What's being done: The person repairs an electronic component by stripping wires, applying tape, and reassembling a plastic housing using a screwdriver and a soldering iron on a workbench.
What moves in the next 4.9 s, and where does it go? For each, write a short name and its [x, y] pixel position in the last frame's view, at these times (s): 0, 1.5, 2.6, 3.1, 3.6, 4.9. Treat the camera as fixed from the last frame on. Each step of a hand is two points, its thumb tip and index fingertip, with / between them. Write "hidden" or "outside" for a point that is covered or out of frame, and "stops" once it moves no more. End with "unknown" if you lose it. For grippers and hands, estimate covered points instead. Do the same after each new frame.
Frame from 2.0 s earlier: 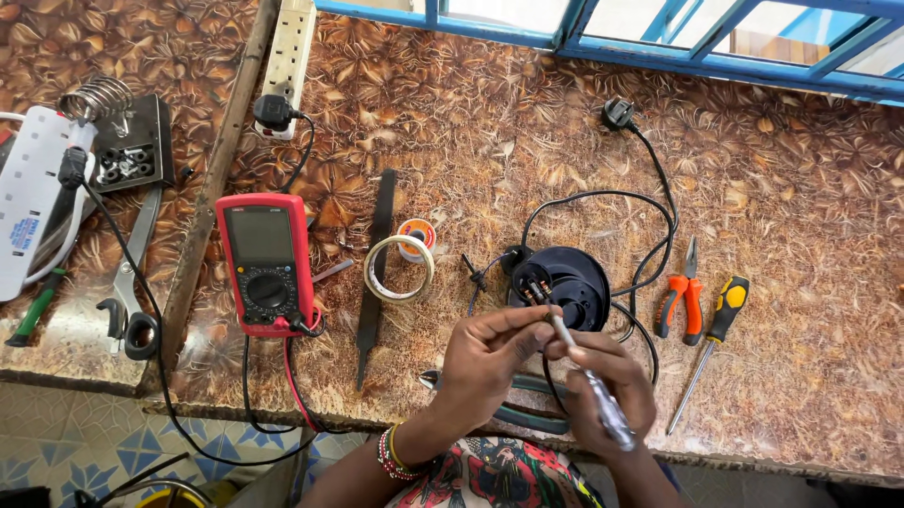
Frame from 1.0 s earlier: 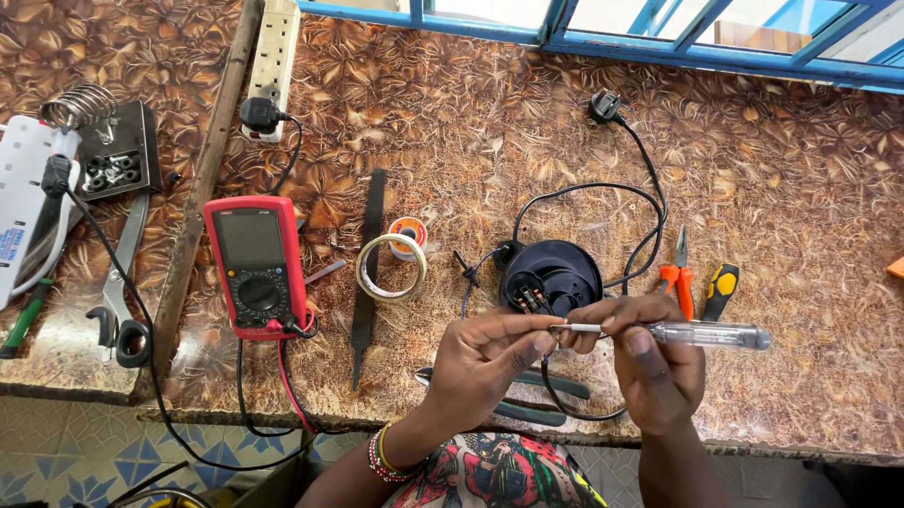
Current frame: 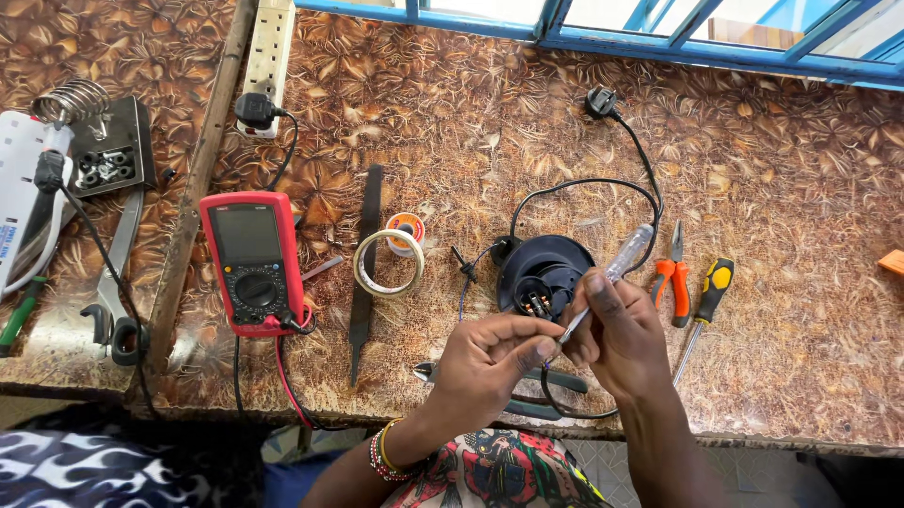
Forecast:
clear-handled tester screwdriver: [612, 278] [568, 340] [566, 345] [573, 345] [548, 346] [547, 343]
small black round connector with wires: [533, 298] [487, 276] [501, 264] [493, 286] [494, 283] [504, 282]
left hand: [555, 348]/[563, 334] [525, 317]/[531, 300] [507, 307]/[516, 296] [471, 298]/[486, 309] [487, 305]/[490, 264] [493, 300]/[502, 255]
right hand: [593, 279]/[577, 311] [551, 314]/[546, 305] [518, 323]/[543, 303] [528, 315]/[547, 302] [518, 320]/[523, 310] [518, 315]/[527, 302]

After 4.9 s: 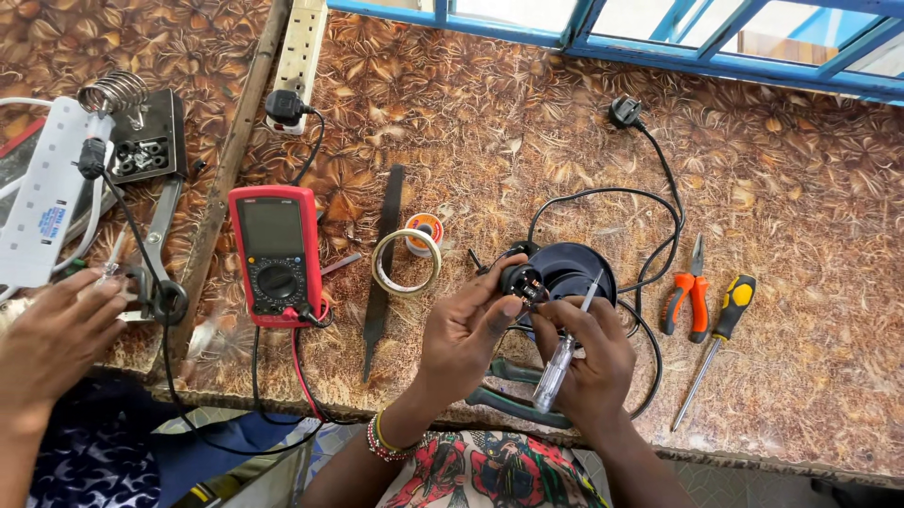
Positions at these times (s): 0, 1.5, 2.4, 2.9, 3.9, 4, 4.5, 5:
clear-handled tester screwdriver: [566, 349] [662, 292] [652, 293] stops
small black round connector with wires: [524, 285] [451, 303] [451, 303] [451, 303] [451, 303] [451, 303] [451, 303] [457, 295]
soldering iron: [100, 130] [100, 130] [491, 282] [618, 282] [571, 268] [560, 277] [546, 277] [524, 298]
orange and white solder spool: [422, 233] [422, 233] [422, 233] [422, 233] [458, 317] [450, 328] [389, 328] [408, 315]
roll of masking tape: [407, 261] [407, 261] [407, 261] [390, 245] [359, 212] stops
left hand: [516, 302]/[525, 258] [371, 314]/[368, 291] [492, 434]/[495, 434] [422, 275]/[374, 205] [474, 357]/[485, 311] [481, 356]/[481, 323] [433, 335]/[429, 328] [447, 310]/[441, 318]
right hand: [537, 318]/[548, 307] [676, 299]/[669, 260] [463, 361]/[452, 330] [592, 344]/[605, 325] [510, 321]/[533, 311] [507, 327]/[524, 324] [501, 315]/[509, 313] [480, 332]/[488, 316]

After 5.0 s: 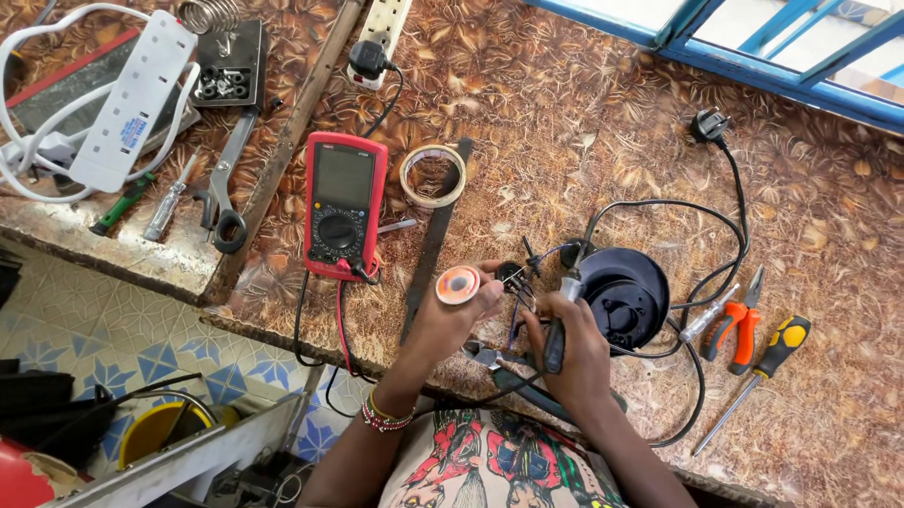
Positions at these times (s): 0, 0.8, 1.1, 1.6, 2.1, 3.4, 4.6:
soldering iron: [569, 292] [640, 311] [642, 362] [628, 360] [629, 357] [634, 348] [628, 355]
orange and white solder spool: [458, 285] [476, 317] [486, 322] [490, 327] stops
left hand: [504, 287]/[493, 294] [508, 329]/[496, 317] [524, 330]/[505, 309] [527, 331]/[507, 317] [531, 336]/[507, 323] stops
right hand: [529, 315]/[541, 302] [628, 368]/[633, 313] [657, 391]/[649, 367] [648, 380]/[631, 356] [644, 381]/[627, 358] [657, 368]/[636, 346] [646, 384]/[627, 364]

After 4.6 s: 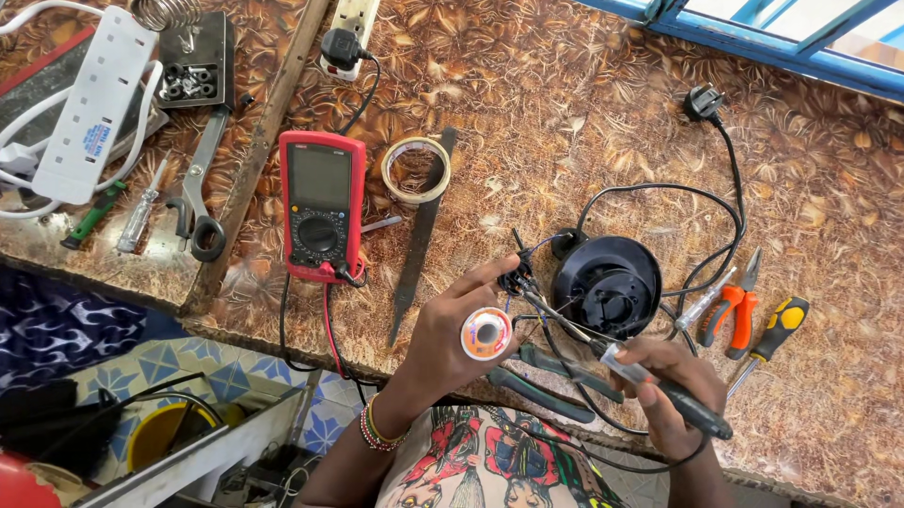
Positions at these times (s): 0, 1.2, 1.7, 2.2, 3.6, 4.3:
right hand: [643, 386]/[624, 363] [633, 374]/[642, 363] [631, 378]/[634, 367] [636, 377]/[639, 369] [625, 387]/[638, 378] [628, 389]/[640, 379]

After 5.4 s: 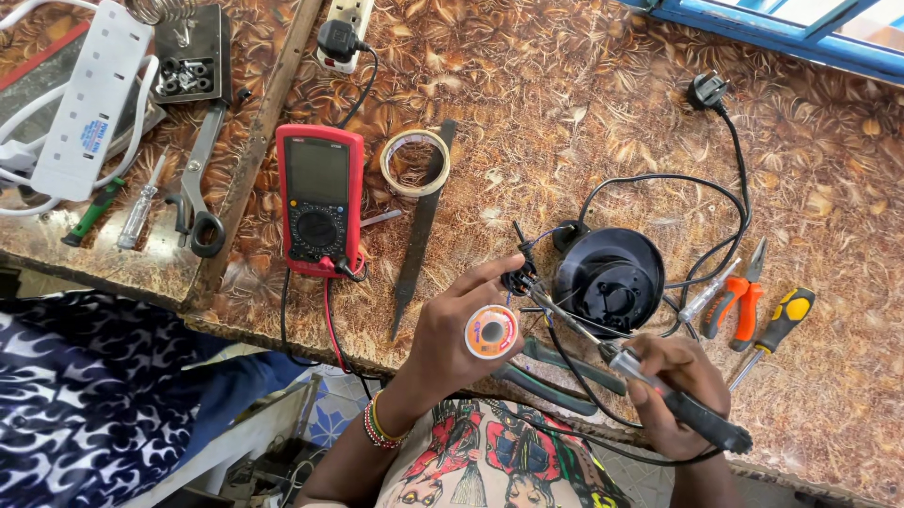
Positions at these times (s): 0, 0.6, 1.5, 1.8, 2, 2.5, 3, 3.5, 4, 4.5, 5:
small black round connector with wires: [518, 277] [518, 275] [504, 269] [504, 269] [504, 269] [504, 269] [504, 269] [504, 269] [504, 269] [509, 273] [556, 310]
soldering iron: [633, 368] [675, 332] [702, 332] [702, 329] [720, 341] [646, 323] [429, 220] [70, 55] [143, 55] stops
orange and white solder spool: [492, 332] [489, 330] [523, 402] [556, 370] [580, 347] [518, 191] stops
left hand: [523, 334]/[503, 325] [522, 330]/[504, 321] [586, 455]/[580, 425] [633, 484]/[652, 444] [652, 402]/[656, 342] [525, 216]/[493, 151] [435, 319]/[443, 337] [10, 78]/[40, 113] [60, 101]/[88, 116] [509, 289]/[503, 251] [552, 335]/[563, 280]
right hand: [636, 380]/[644, 374] [654, 364]/[644, 352] [692, 373]/[678, 358] [700, 366]/[679, 357] [713, 392]/[703, 371] [630, 346]/[651, 320] [515, 356]/[511, 299] [622, 336]/[608, 317] [582, 345]/[576, 326] [524, 292]/[531, 287] [574, 345]/[584, 340]

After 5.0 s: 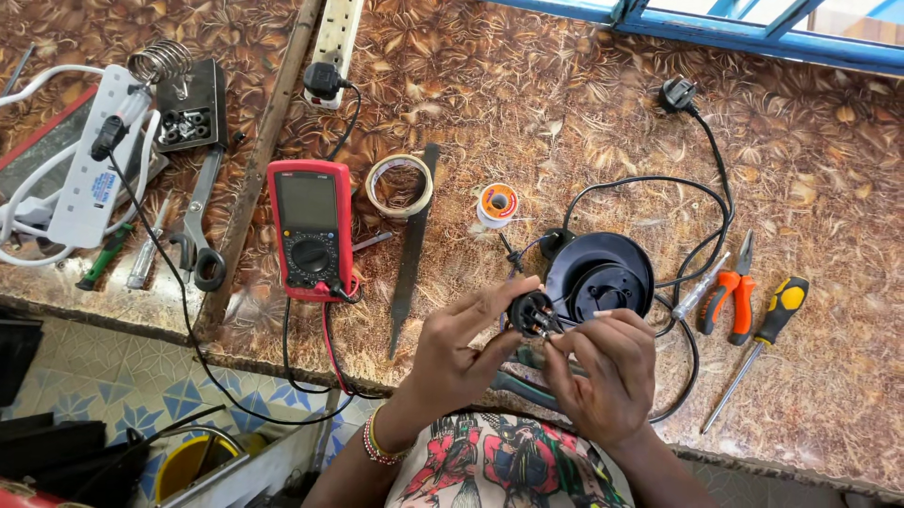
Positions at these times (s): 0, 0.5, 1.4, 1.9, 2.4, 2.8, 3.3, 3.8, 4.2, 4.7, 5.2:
small black round connector with wires: [530, 312] [527, 310] [515, 286] [518, 280] [481, 275] stops
roll of masking tape: [400, 185] [400, 185] [400, 185] [400, 185] [400, 185] [400, 185] [399, 182] [542, 285] [551, 289] stops
left hand: [522, 335]/[531, 282] [538, 343]/[516, 283] [507, 299]/[502, 281] [546, 314]/[549, 316] [453, 284]/[453, 294] [338, 303]/[341, 298] [404, 221]/[394, 190] [551, 343]/[554, 298] [564, 351]/[574, 319] [574, 351]/[583, 322] [563, 355]/[586, 309]
right hand: [549, 345]/[559, 339] [559, 339]/[557, 328] [565, 357]/[567, 336] [554, 340]/[565, 334] [673, 308]/[673, 307] [572, 313]/[573, 309] [505, 353]/[508, 340] [561, 332]/[575, 302] [592, 340]/[598, 334] [596, 341]/[609, 338] [605, 328]/[606, 316]

